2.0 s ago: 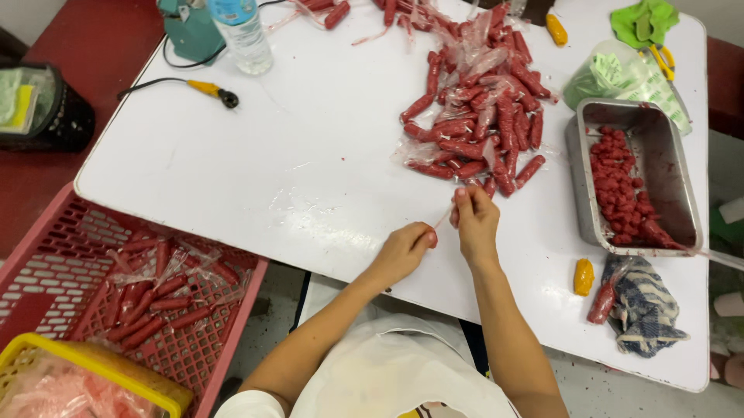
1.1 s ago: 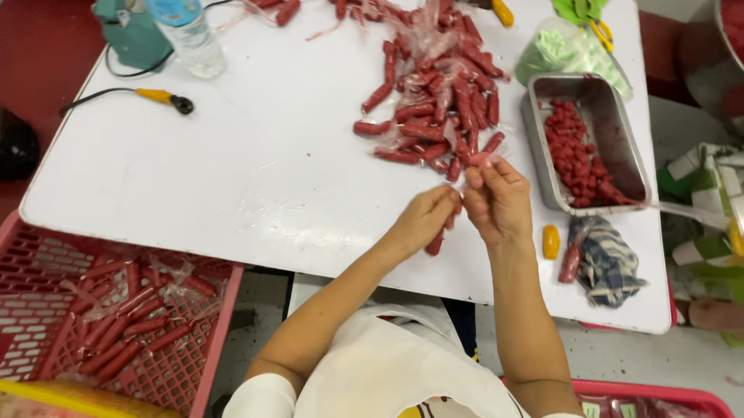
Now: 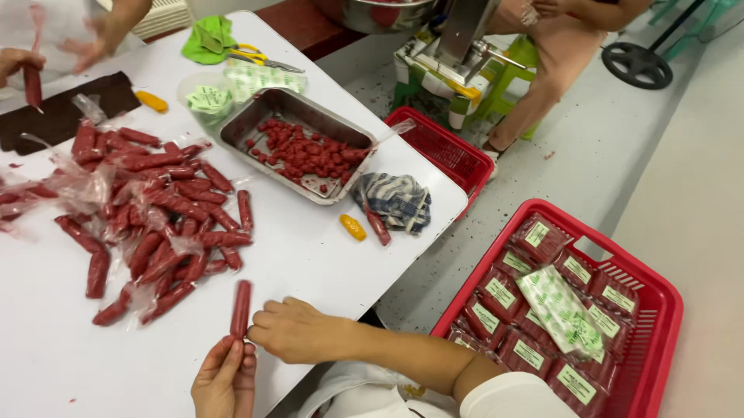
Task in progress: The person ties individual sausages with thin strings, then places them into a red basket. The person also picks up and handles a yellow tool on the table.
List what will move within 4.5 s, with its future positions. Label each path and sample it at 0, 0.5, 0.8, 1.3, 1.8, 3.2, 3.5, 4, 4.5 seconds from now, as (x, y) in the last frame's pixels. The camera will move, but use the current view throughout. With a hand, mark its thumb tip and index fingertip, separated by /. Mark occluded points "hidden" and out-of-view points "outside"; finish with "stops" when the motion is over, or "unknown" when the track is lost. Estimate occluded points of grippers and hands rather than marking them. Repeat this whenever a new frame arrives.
red sausage in plastic wrap: (241, 310) (258, 361) (251, 333) (240, 362) (237, 352) hidden hidden hidden hidden
red sausage in plastic wrap: hidden hidden hidden hidden hidden (237, 369) outside (199, 374) (225, 359)
left hand: (241, 346)/(234, 338) (252, 343)/(248, 336) (249, 336)/(245, 332) (226, 352)/(220, 354) (227, 359)/(225, 363) (203, 325)/(229, 345) (179, 388)/(204, 392) (186, 414)/(176, 406) (227, 362)/(229, 361)
right hand: (264, 342)/(266, 339) (261, 332)/(261, 337) (262, 332)/(248, 326) (236, 341)/(225, 343) (230, 330)/(230, 334) (179, 261)/(195, 266) (140, 362)/(122, 352) (217, 370)/(210, 376) (220, 358)/(228, 361)

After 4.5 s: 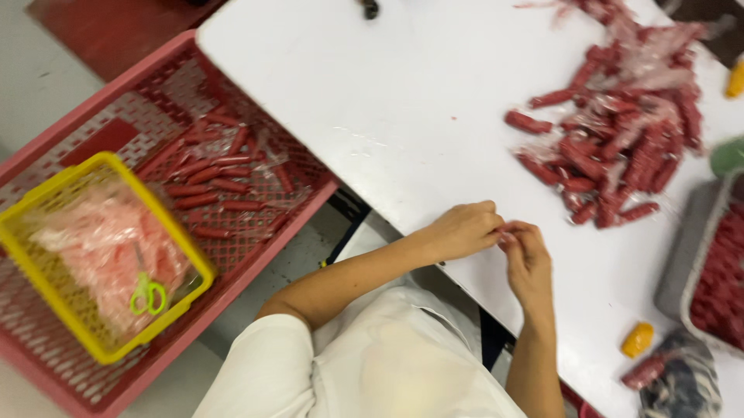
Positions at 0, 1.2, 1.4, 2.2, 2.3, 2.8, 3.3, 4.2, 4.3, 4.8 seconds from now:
small yellow tool: (637, 339) (637, 339) (637, 339) (637, 339) (637, 339) (637, 339) (637, 339) (610, 318) (597, 306) (629, 314)
red sausage in plastic wrap: (502, 236) (488, 252) (495, 244) hidden hidden hidden hidden hidden hidden hidden
red sausage in plastic wrap: (528, 122) (528, 122) (528, 122) (515, 116) (509, 129) (497, 218) (493, 260) (582, 280) (587, 283) (562, 253)
left hand: (499, 238)/(494, 236) (507, 242)/(506, 249) (505, 259)/(500, 251) (308, 141)/(291, 120) (330, 139)/(320, 116) (543, 190)/(536, 207) (526, 220)/(526, 249) (606, 250)/(608, 269) (616, 252)/(615, 275) (580, 254)/(561, 257)
right hand: (509, 234)/(502, 239) (502, 236)/(500, 234) (505, 222)/(495, 228) (514, 105)/(512, 95) (516, 116)/(517, 114) (564, 185)/(562, 184) (504, 166)/(506, 174) (620, 329)/(623, 311) (611, 316)/(612, 303) (621, 305)/(639, 291)

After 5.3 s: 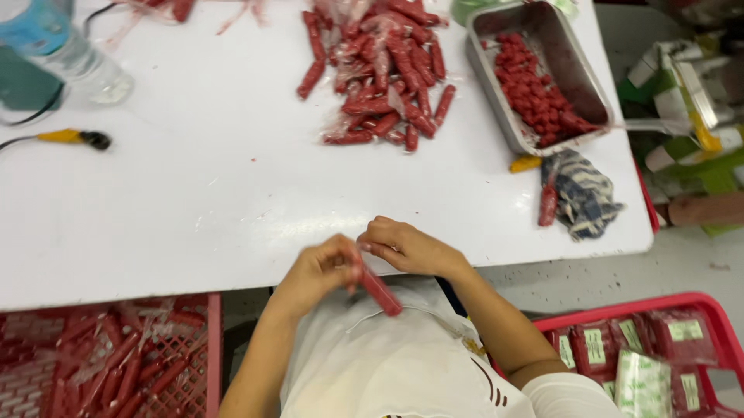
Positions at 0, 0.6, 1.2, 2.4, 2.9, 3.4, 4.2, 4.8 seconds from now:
red sausage in plastic wrap: (378, 289) (388, 230) (365, 235) (389, 214) hidden hidden hidden hidden
red sausage in plastic wrap: (348, 137) (348, 137) (348, 137) (348, 137) (338, 136) (386, 177) (286, 233) (369, 189)
left hand: (364, 274)/(361, 263) (387, 213)/(386, 208) (365, 214)/(360, 216) (391, 205)/(396, 210) (210, 263)/(198, 266) (381, 160)/(392, 176) (321, 225)/(327, 223) (352, 207)/(350, 202)
right hand: (364, 246)/(370, 255) (397, 210)/(384, 207) (373, 225)/(368, 215) (405, 144)/(403, 155) (339, 132)/(338, 126) (396, 103)/(391, 106) (360, 213)/(353, 214) (367, 220)/(364, 217)

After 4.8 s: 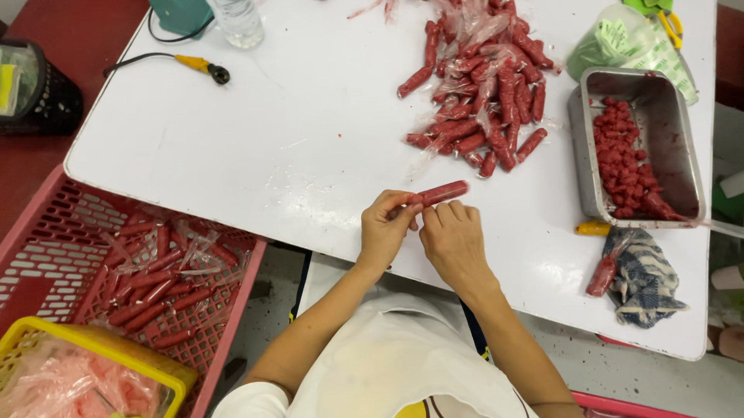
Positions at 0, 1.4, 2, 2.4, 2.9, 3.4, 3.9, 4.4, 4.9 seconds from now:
red sausage in plastic wrap: (441, 193) (409, 221) (432, 224) (168, 260) hidden hidden hidden hidden hidden
red sausage in plastic wrap: hidden hidden hidden hidden (423, 243) (424, 261) (411, 197) (418, 233) (414, 222)
left hand: (419, 204)/(419, 198) (407, 210)/(408, 216) (438, 222)/(438, 223) (255, 219)/(234, 203) (453, 204)/(453, 221) (437, 222)/(443, 245) (412, 205)/(410, 197) (426, 223)/(423, 216) (412, 215)/(411, 215)
right hand: (429, 221)/(427, 217) (415, 213)/(412, 210) (473, 178)/(469, 185) (434, 146)/(434, 151) (470, 204)/(465, 205) (438, 176)/(420, 175) (424, 216)/(421, 217) (432, 216)/(425, 221) (426, 214)/(418, 209)

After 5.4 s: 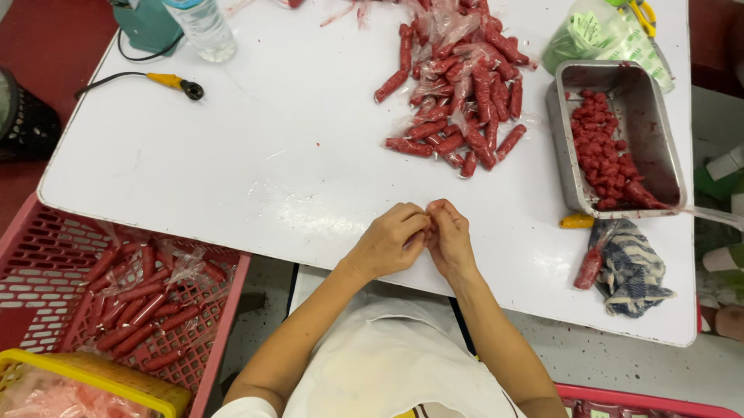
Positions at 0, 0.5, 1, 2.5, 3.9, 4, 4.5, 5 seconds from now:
red sausage in plastic wrap: (425, 233) (398, 230) hidden hidden hidden hidden hidden hidden
red sausage in plastic wrap: hidden hidden (446, 144) (363, 214) (390, 233) (389, 236) (404, 231) (413, 240)
left hand: (426, 231)/(426, 232) (401, 226)/(404, 237) (329, 206)/(333, 188) (400, 224)/(399, 218) (399, 219)/(394, 215) (394, 220)/(389, 219) (391, 217)/(390, 222) (413, 224)/(417, 225)
right hand: (432, 206)/(429, 211) (426, 178)/(426, 188) (474, 138)/(463, 126) (429, 224)/(419, 223) (403, 215)/(400, 217) (403, 221)/(404, 207) (404, 217)/(395, 211) (416, 218)/(412, 219)

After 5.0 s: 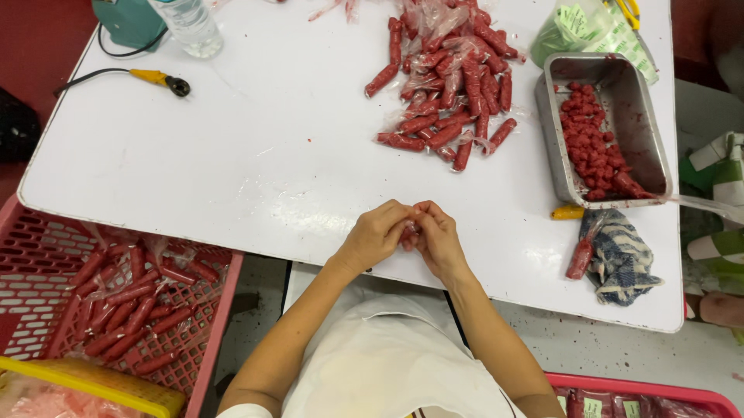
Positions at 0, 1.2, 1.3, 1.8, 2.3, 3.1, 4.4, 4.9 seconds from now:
red sausage in plastic wrap: (381, 79) (369, 83) (366, 97) (371, 172) (344, 214) (408, 189) (389, 217) (419, 220)
left hand: (410, 218)/(414, 219) (216, 212)/(198, 202) (266, 193)/(263, 177) (384, 189)/(372, 161) (391, 218)/(385, 218) (390, 215)/(391, 203) (384, 210)/(381, 215) (430, 217)/(421, 215)
right hand: (412, 213)/(407, 214) (382, 89)/(371, 85) (370, 104)/(367, 95) (408, 210)/(402, 161) (407, 208)/(399, 211) (404, 218)/(401, 217) (395, 211)/(387, 206) (433, 206)/(432, 210)

